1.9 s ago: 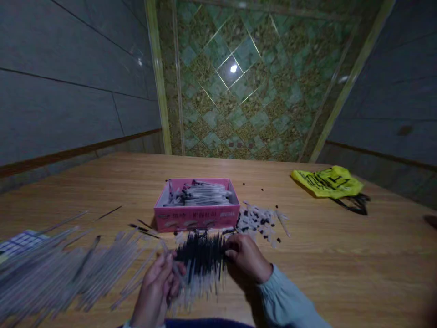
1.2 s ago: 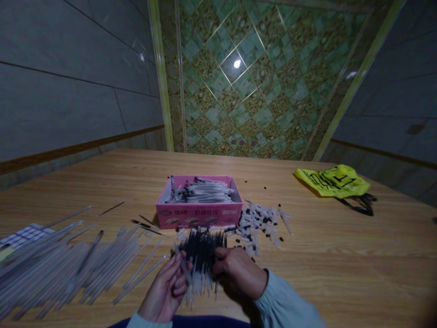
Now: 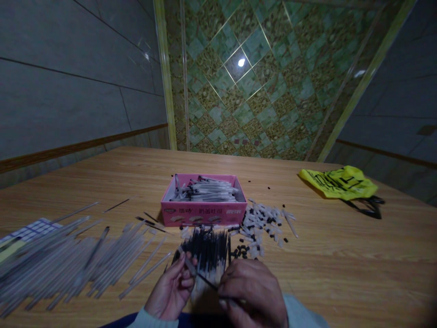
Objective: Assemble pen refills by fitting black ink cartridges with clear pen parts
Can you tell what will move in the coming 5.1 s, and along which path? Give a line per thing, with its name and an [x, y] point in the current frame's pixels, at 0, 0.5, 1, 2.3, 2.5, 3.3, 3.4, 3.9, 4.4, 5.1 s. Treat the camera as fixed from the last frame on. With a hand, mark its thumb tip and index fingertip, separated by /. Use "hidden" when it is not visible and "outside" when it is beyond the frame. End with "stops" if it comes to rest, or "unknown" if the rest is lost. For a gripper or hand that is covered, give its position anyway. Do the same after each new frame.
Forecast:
clear pen barrel: [188, 263] [190, 262] [178, 253] [187, 257] stops
left hand: [187, 260]/[189, 254] [190, 261]/[191, 256] [172, 257]/[175, 250] [189, 261]/[188, 256] [189, 260]/[188, 256] [193, 258]/[190, 256] stops
right hand: [227, 301]/[218, 301] [220, 302]/[210, 302] [240, 248]/[234, 249] [215, 265]/[214, 263] [215, 265]/[215, 263] [211, 262]/[216, 265] [212, 260]/[218, 270] [210, 265]/[216, 270] [212, 260]/[220, 278] [214, 257]/[216, 273]

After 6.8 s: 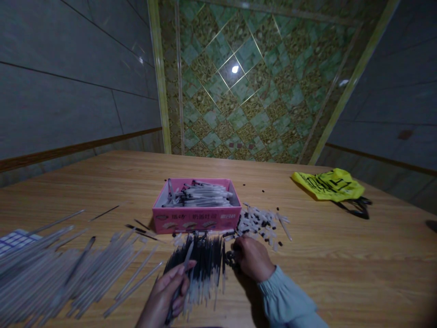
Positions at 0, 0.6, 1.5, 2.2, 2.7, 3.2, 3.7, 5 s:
clear pen barrel: [183, 272] [195, 275] [202, 276] [200, 279] [201, 277] [231, 210] [215, 192] hidden
small clear pen cap: hidden [220, 253] [218, 258] [215, 262] [214, 265] [246, 214] hidden hidden
left hand: [187, 266]/[194, 263] [198, 275]/[204, 272] [202, 279]/[208, 285] [196, 280]/[202, 294] [202, 281]/[207, 278] [134, 279]/[147, 259] [139, 278]/[143, 276] [178, 262]/[176, 257]
right hand: [241, 253]/[237, 252] [224, 250]/[220, 250] [221, 254]/[216, 255] [217, 265]/[210, 264] [214, 258]/[219, 272] [244, 209]/[243, 224] [227, 192]/[229, 185] [214, 282]/[219, 280]

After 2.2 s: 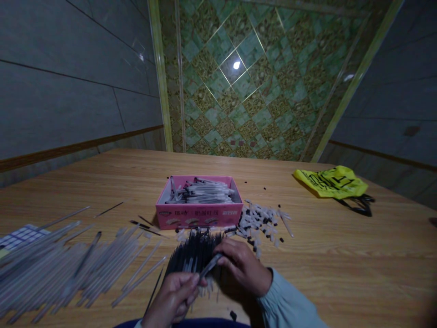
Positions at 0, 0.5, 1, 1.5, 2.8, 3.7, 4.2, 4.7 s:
clear pen barrel: [203, 272] [204, 271] [233, 206] [217, 189] hidden hidden hidden hidden
small clear pen cap: [218, 257] [217, 260] [247, 210] hidden hidden hidden hidden hidden
left hand: [199, 273]/[205, 287] [205, 275]/[209, 272] [140, 272]/[152, 254] [144, 271]/[147, 270] [182, 256]/[180, 252] [180, 256]/[178, 252] stops
right hand: [219, 260]/[212, 258] [217, 253]/[221, 266] [246, 205]/[245, 220] [229, 189]/[231, 183] [216, 276]/[221, 274] [218, 277]/[221, 270] [224, 277]/[223, 279] [214, 282]/[221, 279]

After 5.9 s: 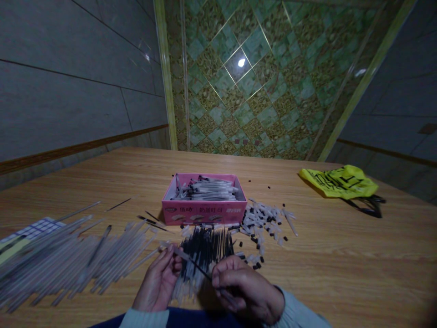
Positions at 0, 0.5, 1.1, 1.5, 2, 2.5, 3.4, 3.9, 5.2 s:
clear pen barrel: [175, 251] [188, 256] [185, 252] [187, 253] [189, 255] stops
left hand: [175, 251]/[176, 247] [188, 255]/[187, 251] [182, 253]/[185, 250] [192, 255]/[187, 250] [197, 255]/[188, 251] [195, 255]/[187, 251] [194, 253]/[187, 251] [197, 254]/[187, 254] [198, 255]/[189, 254]
right hand: [214, 284]/[222, 294] [227, 241]/[234, 256] [248, 244]/[243, 245] [220, 260]/[216, 255] [216, 267]/[214, 263] [218, 251]/[217, 250] [214, 264]/[215, 260] [214, 265]/[214, 262] [209, 265]/[215, 270]

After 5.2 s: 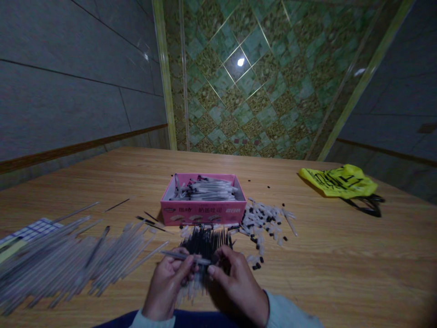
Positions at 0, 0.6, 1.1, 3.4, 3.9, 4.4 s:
clear pen barrel: [186, 258] [188, 259] [187, 259] hidden [208, 260] [208, 263]
right hand: [208, 266]/[215, 271] [213, 258]/[214, 277] [210, 266]/[216, 273] [226, 247]/[225, 242] [230, 240]/[228, 242] [225, 253]/[221, 251]

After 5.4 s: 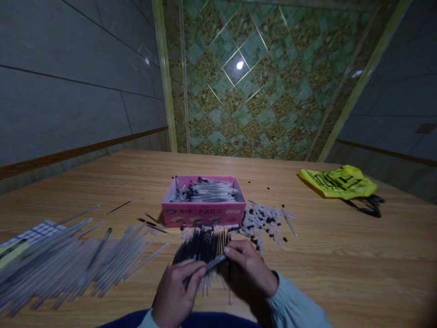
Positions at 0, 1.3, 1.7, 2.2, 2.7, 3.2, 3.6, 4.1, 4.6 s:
clear pen barrel: [208, 266] [220, 194] hidden hidden hidden hidden hidden hidden hidden
clear pen barrel: hidden [181, 254] [188, 260] [189, 260] [186, 259] [184, 254] [187, 257] [187, 254] [185, 252]
black ink cartridge: hidden hidden hidden hidden [219, 255] [232, 240] [223, 250] [204, 253] hidden
small clear pen cap: [223, 257] [236, 196] hidden hidden hidden hidden hidden hidden hidden
left hand: [204, 267]/[210, 269] [185, 252]/[185, 251] [189, 251]/[187, 251] [189, 252]/[187, 252] [186, 251]/[185, 249] [178, 259]/[181, 245] [185, 259]/[184, 251] [185, 260]/[183, 253] [182, 258]/[180, 250]
right hand: [223, 250]/[233, 265] [238, 203]/[235, 200] [243, 249]/[235, 247] [238, 255]/[233, 252] [221, 254]/[220, 256] [229, 245]/[228, 243] [222, 255]/[219, 255] [221, 245]/[217, 238] [247, 249]/[243, 246]

